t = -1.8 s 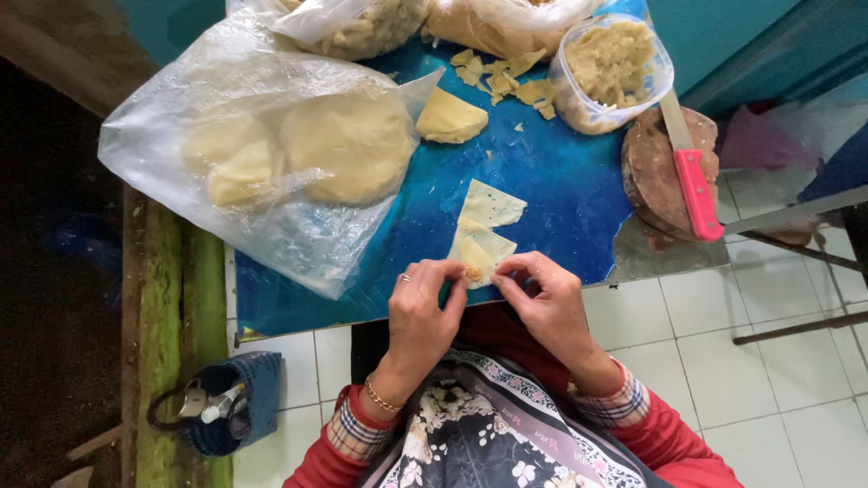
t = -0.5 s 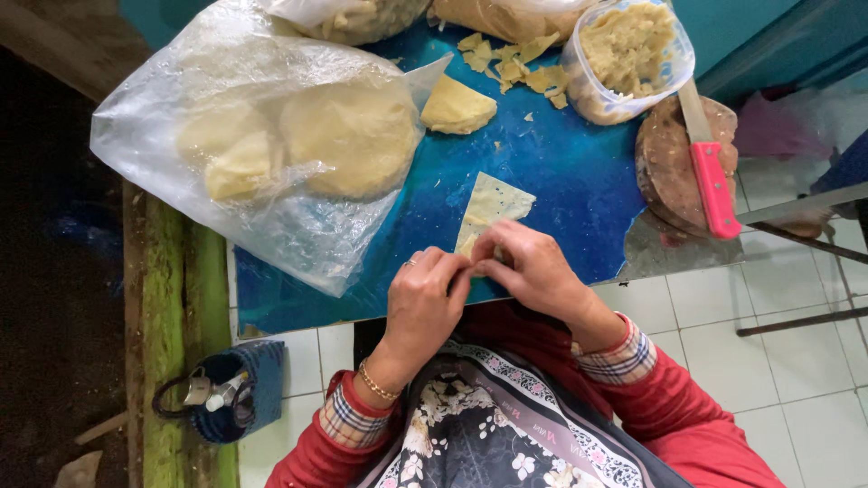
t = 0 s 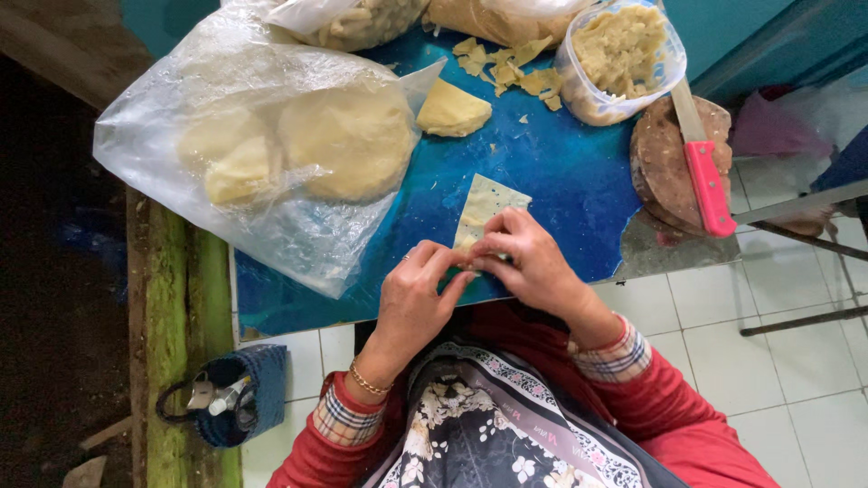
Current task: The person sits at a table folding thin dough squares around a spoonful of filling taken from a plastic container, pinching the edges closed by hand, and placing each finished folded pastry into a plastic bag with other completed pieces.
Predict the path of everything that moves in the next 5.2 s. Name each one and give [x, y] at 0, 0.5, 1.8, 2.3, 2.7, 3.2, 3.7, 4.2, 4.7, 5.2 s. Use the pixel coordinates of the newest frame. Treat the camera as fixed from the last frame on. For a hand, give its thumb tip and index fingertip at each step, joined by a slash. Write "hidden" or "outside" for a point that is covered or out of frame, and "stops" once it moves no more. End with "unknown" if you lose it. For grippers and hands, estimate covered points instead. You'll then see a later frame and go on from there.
thin dough wrapper: [467, 258] [476, 253] [476, 251] [468, 251] [474, 252] [476, 247] [475, 241] [494, 114] hidden hidden
left hand: [469, 272]/[463, 262] [469, 265]/[464, 263] [466, 252]/[461, 250] [466, 267]/[457, 240] [467, 253]/[462, 249] [467, 246]/[467, 244] [473, 245]/[468, 234] [478, 254]/[469, 253] [476, 257]/[470, 256] [466, 250]/[462, 250]
right hand: [477, 263]/[477, 252] [513, 260]/[510, 243] [477, 250]/[483, 245] [481, 240]/[478, 233] [488, 257]/[484, 245] [492, 247]/[485, 236] [492, 250]/[480, 232] [501, 109]/[489, 101] outside outside

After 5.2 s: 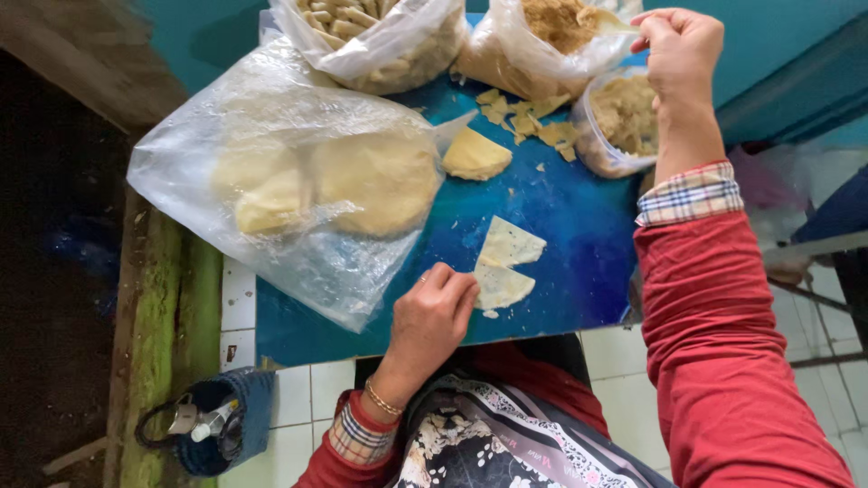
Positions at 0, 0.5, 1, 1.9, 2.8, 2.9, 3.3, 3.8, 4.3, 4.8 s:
small plastic spoon: [617, 23] [514, 257] [509, 266] hidden hidden hidden hidden hidden hidden hidden
left hand: [475, 287]/[471, 286] [475, 284]/[480, 267] [486, 302]/[491, 287] [493, 310]/[486, 297] [463, 286]/[454, 285] [461, 286]/[453, 286] [465, 296]/[459, 290] [481, 310]/[477, 306] [480, 296]/[476, 296] [486, 311]/[485, 302]
right hand: [645, 25]/[630, 26] [556, 243]/[542, 242] [552, 254]/[542, 251] [612, 42]/[616, 35] [502, 280]/[508, 269] [505, 284]/[509, 271] [508, 299]/[513, 273] [494, 319]/[496, 299] [489, 294]/[491, 284] [494, 299]/[494, 292]

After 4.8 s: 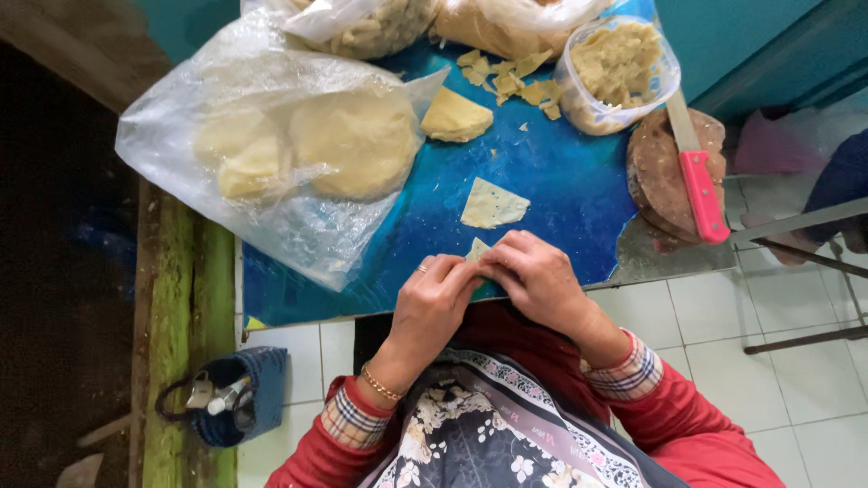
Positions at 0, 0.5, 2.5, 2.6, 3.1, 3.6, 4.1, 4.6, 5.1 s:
small plastic spoon: hidden hidden hidden outside outside outside [535, 137] [504, 201] [528, 192]
left hand: [478, 277]/[476, 269] [474, 258]/[468, 256] [478, 248]/[484, 233] [479, 248]/[486, 229] [476, 247]/[483, 234] [476, 243]/[481, 232] [470, 229]/[476, 209] [481, 225]/[492, 208] [481, 230]/[491, 208]

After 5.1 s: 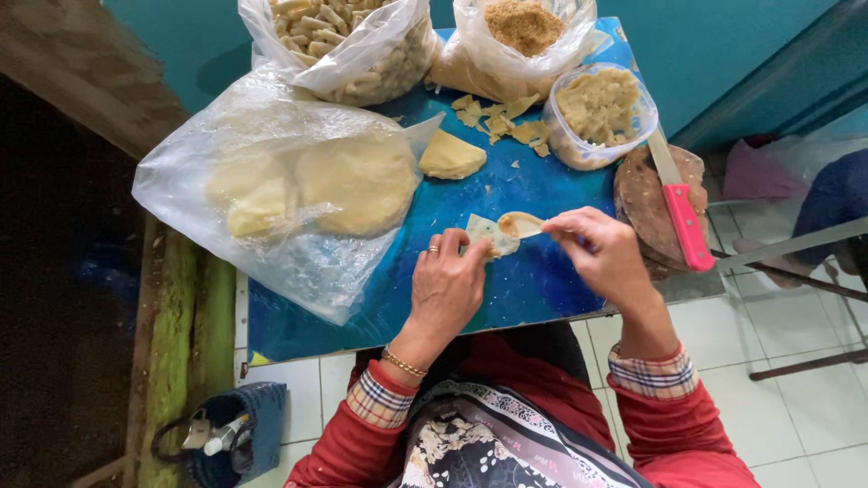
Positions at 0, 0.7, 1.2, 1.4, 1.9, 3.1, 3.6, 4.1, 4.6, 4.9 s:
small plastic spoon: [523, 225] [557, 17] [538, 35] stops
left hand: [479, 261]/[488, 240] [489, 266]/[489, 252] [480, 261]/[481, 243] [467, 252]/[458, 247] [477, 256]/[467, 244] [470, 243]/[456, 236] [464, 246]/[462, 239] [473, 254]/[469, 248] stops
right hand: [556, 232]/[549, 223] [581, 4]/outside [519, 237]/[527, 223] [510, 243]/[518, 237] [495, 255]/[497, 239] [489, 255]/[486, 243] [487, 254]/[484, 243] [484, 246]/[485, 240] [486, 254]/[486, 248] [490, 272]/[484, 260]

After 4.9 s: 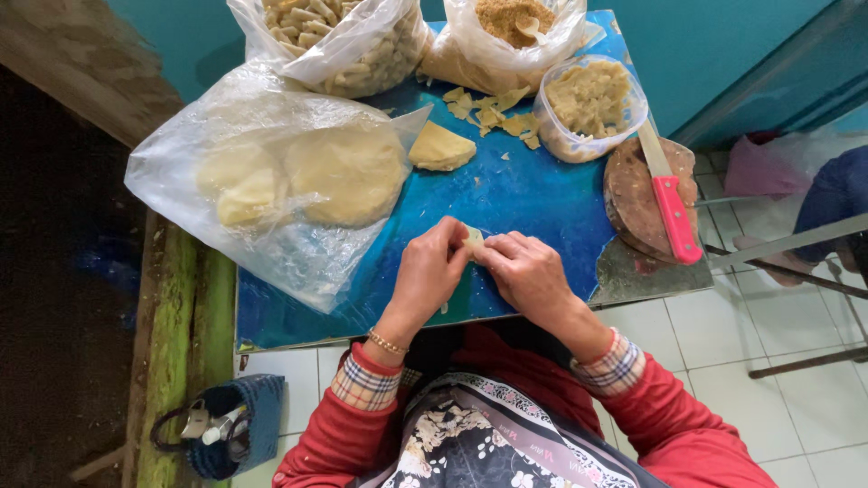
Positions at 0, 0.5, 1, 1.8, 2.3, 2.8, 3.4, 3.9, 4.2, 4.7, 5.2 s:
thin dough wrapper: [472, 240] [475, 251] [473, 249] [472, 244] [487, 176] hidden hidden hidden hidden hidden hidden
small stack of dough wrappers: hidden hidden hidden hidden hidden hidden [454, 151] [450, 144] [463, 121] [461, 166] [452, 233]
left hand: [468, 247]/[461, 239] [475, 266]/[471, 266] [472, 267]/[470, 265] [461, 245]/[465, 238] [483, 260]/[484, 251] [504, 275]/[499, 273] [506, 275]/[499, 272] [496, 264]/[491, 262] [484, 255]/[484, 250] [449, 233]/[451, 216] [451, 237]/[456, 235]
right hand: [483, 265]/[477, 253] [484, 262]/[486, 257] [484, 258]/[485, 249] [486, 273]/[476, 241] [491, 178]/[483, 158] outside [466, 176]/[466, 152] [459, 155]/[461, 146] [474, 116]/[477, 119] [478, 180]/[484, 177] [472, 231]/[468, 222]

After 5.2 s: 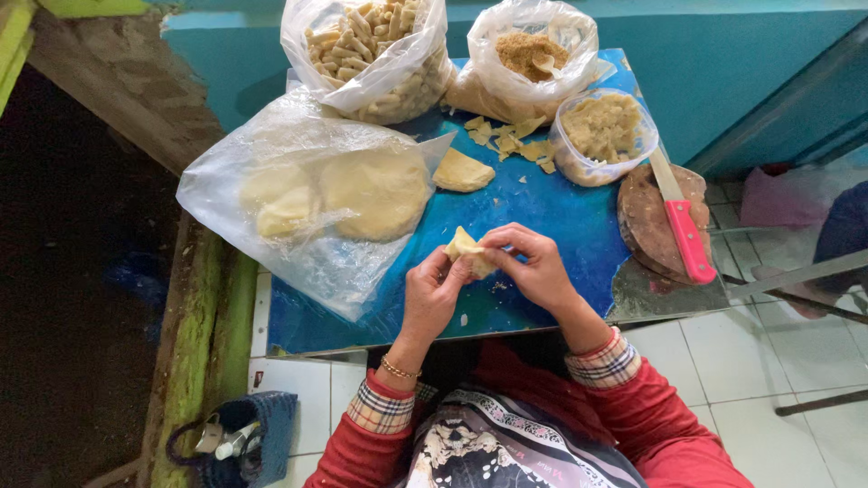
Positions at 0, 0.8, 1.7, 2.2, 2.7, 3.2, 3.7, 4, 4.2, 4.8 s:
small stack of dough wrappers: [469, 253] [474, 255] [475, 258] [476, 259] [468, 250] [468, 247] [451, 242] [448, 246] [450, 248] [467, 255]
thin dough wrapper: hidden hidden hidden hidden [506, 236] [514, 228] [527, 219] [492, 218] [492, 223] [499, 225]
left hand: [469, 257]/[473, 255] [476, 264]/[470, 262] [474, 267]/[471, 262] [477, 269]/[471, 270] [464, 262]/[466, 249] [461, 256]/[464, 247] [444, 247]/[449, 236] [442, 253]/[446, 240] [444, 253]/[448, 241] [465, 261]/[467, 253]
right hand: [489, 252]/[485, 243] [493, 263]/[489, 262] [495, 262]/[490, 260] [486, 266]/[489, 258] [523, 225]/[520, 220] [536, 213]/[530, 210] [544, 203]/[539, 199] [502, 222]/[510, 215] [492, 246]/[500, 229] [503, 265]/[502, 246]

